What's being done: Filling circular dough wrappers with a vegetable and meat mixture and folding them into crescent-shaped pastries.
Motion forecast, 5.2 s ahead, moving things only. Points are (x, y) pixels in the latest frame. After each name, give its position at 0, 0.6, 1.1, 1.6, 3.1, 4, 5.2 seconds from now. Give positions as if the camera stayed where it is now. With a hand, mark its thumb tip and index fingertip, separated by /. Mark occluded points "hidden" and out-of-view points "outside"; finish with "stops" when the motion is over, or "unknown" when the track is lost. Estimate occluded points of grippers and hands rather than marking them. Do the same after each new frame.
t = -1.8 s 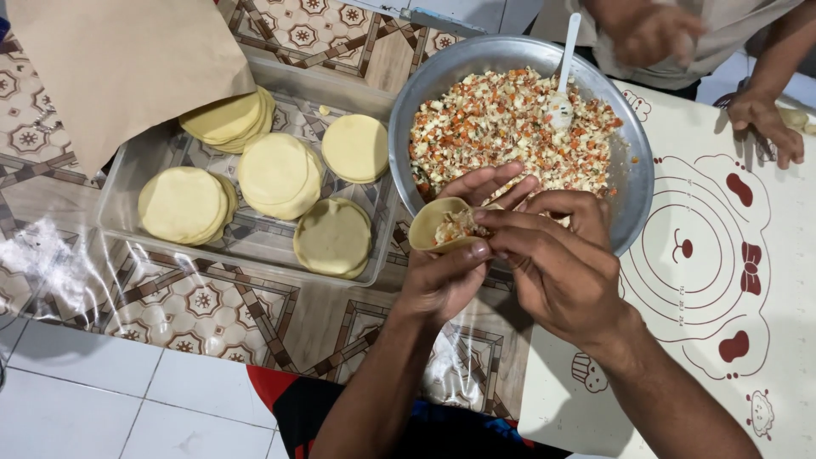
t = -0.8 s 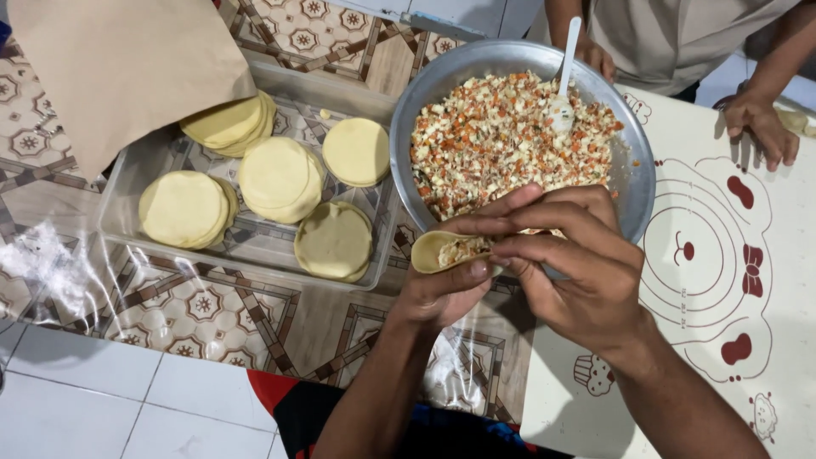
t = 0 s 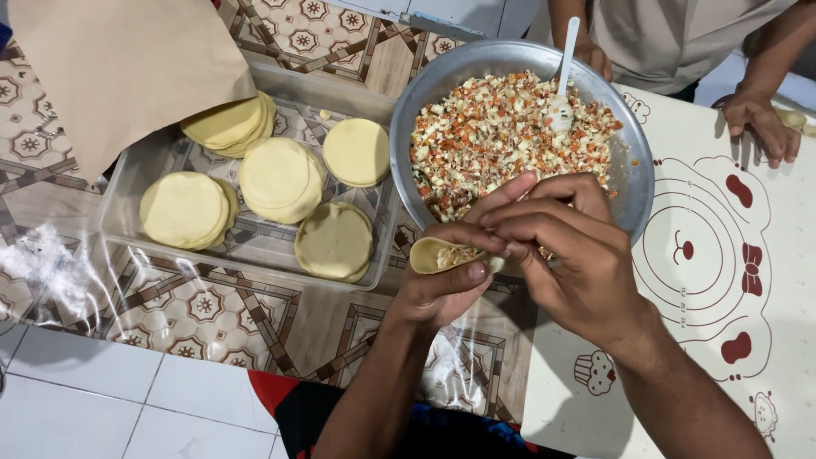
filled dough pastry: (451, 258) (456, 245) (459, 245) (472, 240) (736, 254) (679, 196) (673, 192)
left hand: (486, 274)/(499, 249) (486, 252)/(485, 228) (486, 253)/(489, 237) (505, 238)/(501, 221) (764, 259)/(744, 242) (674, 178)/(670, 179) (659, 166)/(653, 169)
right hand: (503, 236)/(499, 238) (502, 236)/(504, 227) (506, 234)/(501, 231) (517, 227)/(518, 223) (763, 254)/(757, 246) (686, 187)/(680, 189) (674, 174)/(666, 175)

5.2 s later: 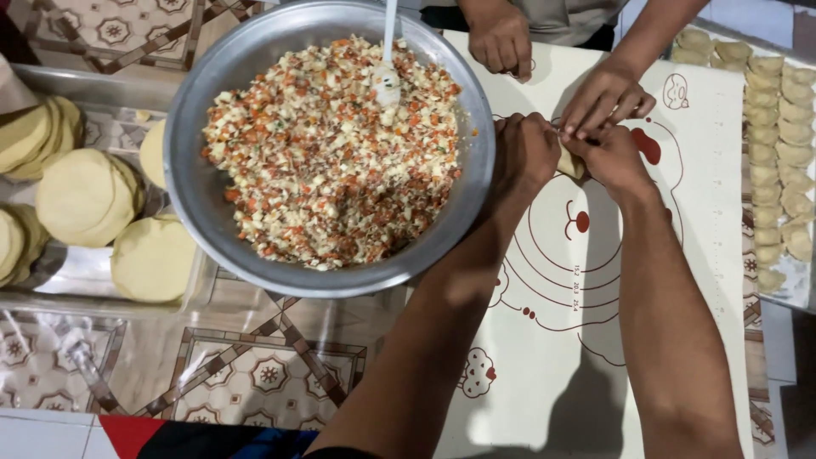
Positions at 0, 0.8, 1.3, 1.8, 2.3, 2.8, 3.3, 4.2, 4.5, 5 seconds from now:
filled dough pastry: (569, 158) (517, 157) hidden hidden hidden hidden hidden hidden hidden hidden
round dough wrapper: (3, 244) (3, 244) (3, 244) (3, 244) (3, 244) (3, 244) outside outside outside outside
left hand: (550, 130)/(547, 133) (471, 374)/(485, 368) (40, 283)/(3, 260) (17, 297)/(19, 284) outside outside outside outside outside outside
right hand: (567, 137)/(564, 139) (588, 170)/(595, 160) (55, 230)/(48, 230) (129, 216)/(114, 209) (62, 233)/(55, 231) outside outside outside outside outside

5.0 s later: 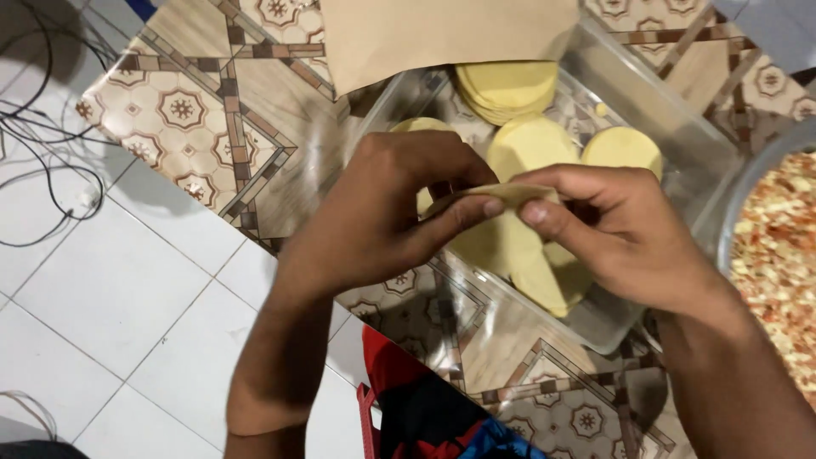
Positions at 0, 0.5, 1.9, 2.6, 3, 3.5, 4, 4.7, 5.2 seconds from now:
round dough wrapper: (501, 229) (695, 404) (789, 454) (815, 407) outside outside outside outside outside
left hand: (506, 202)/(472, 211) (742, 300)/outside outside outside outside outside outside outside outside
right hand: (524, 217)/(499, 200) (760, 401)/(722, 392) outside outside outside outside outside outside outside

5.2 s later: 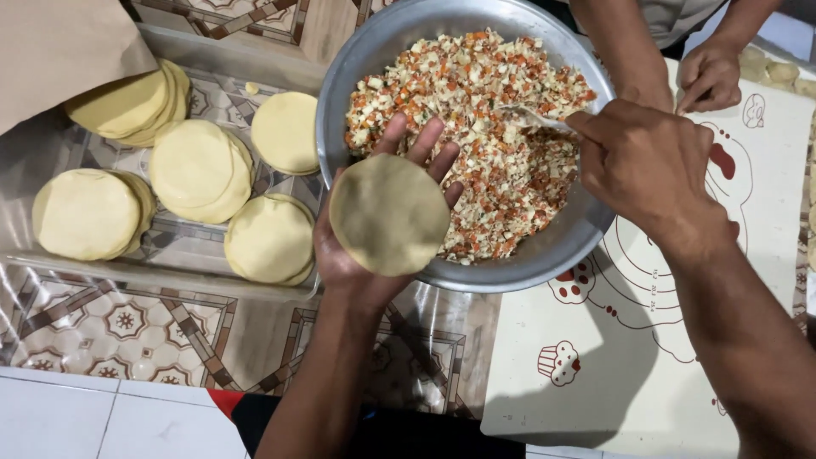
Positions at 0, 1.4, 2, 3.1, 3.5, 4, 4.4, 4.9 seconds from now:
round dough wrapper: (389, 215) (355, 204) (357, 205) (360, 207) (362, 208) (363, 208) (364, 208) (374, 206)
white plastic spoon: (551, 124) (501, 193) (484, 224) (524, 201) (542, 192) (517, 225) (521, 224) (564, 200)
left hand: (339, 194)/(403, 118) (301, 163)/(360, 105) (301, 166)/(366, 106) (304, 162)/(372, 108) (309, 166)/(368, 110) (313, 168)/(368, 110) (312, 166)/(367, 112) (319, 168)/(380, 107)
right hand: (607, 125)/(578, 132) (550, 203)/(527, 186) (523, 222)/(505, 219) (574, 183)/(552, 186) (603, 181)/(576, 179) (551, 222)/(537, 222) (523, 226)/(515, 217) (578, 205)/(576, 188)

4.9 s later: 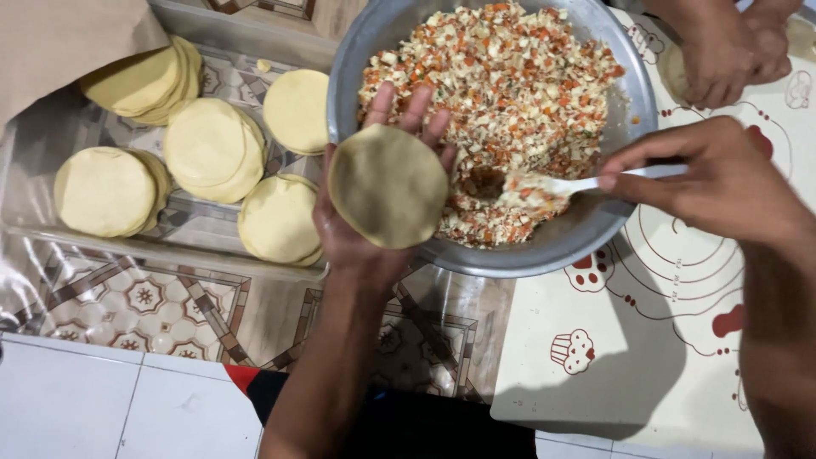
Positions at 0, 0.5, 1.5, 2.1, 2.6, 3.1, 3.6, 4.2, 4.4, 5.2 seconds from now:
round dough wrapper: (388, 186) (455, 200) (449, 195) (446, 195) (449, 189) (458, 195) (394, 186) stops
white plastic spoon: (587, 184) (572, 185) (526, 201) (526, 205) (550, 220) (521, 221) (589, 144) (565, 163) (555, 174) (514, 193)
left hand: (331, 145)/(395, 83) (390, 157)/(436, 89) (372, 155)/(422, 71) (366, 158)/(424, 69) (369, 152)/(429, 69) (385, 153)/(448, 73) (327, 153)/(374, 73) (325, 144)/(375, 77) stops
right hand: (602, 189)/(601, 171) (588, 185)/(593, 179) (637, 243)/(576, 225) (640, 237)/(577, 225) (635, 255)/(606, 249) (589, 247)/(578, 235) (632, 157)/(625, 134) (594, 161)/(584, 152) (580, 169)/(563, 164) (528, 195)/(519, 184)

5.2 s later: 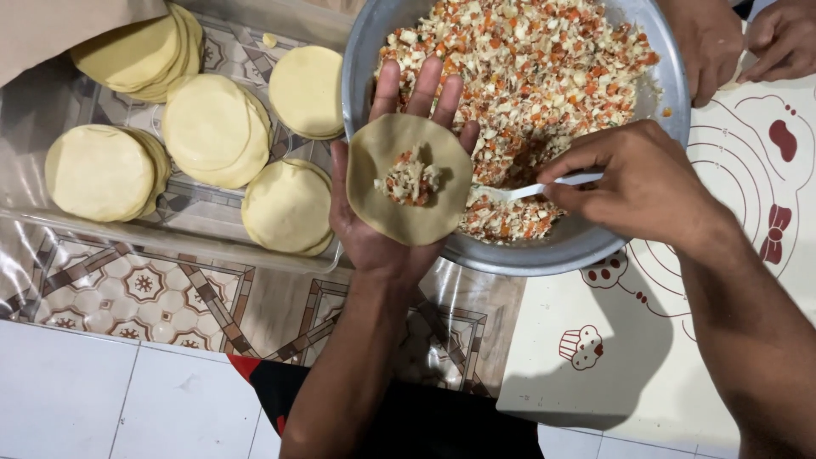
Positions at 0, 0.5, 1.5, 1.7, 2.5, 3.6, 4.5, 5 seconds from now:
round dough wrapper: (408, 179) (409, 178) (440, 177) (455, 180) (445, 181) (435, 186) (449, 200) (450, 205)
white plastic spoon: (533, 190) (543, 169) (618, 170) (560, 173) (553, 195) (526, 250) (540, 211) (514, 183)
left hand: (339, 142)/(395, 66) (339, 142)/(394, 65) (368, 137)/(429, 60) (383, 136)/(445, 58) (370, 142)/(432, 53) (350, 152)/(408, 62) (370, 159)/(436, 79) (371, 162)/(440, 75)
right hand: (548, 192)/(538, 180) (584, 164)/(567, 156) (651, 169)/(643, 160) (613, 189)/(600, 173) (670, 220)/(624, 224) (607, 283)/(590, 262) (632, 262)/(605, 225) (617, 220)/(582, 205)

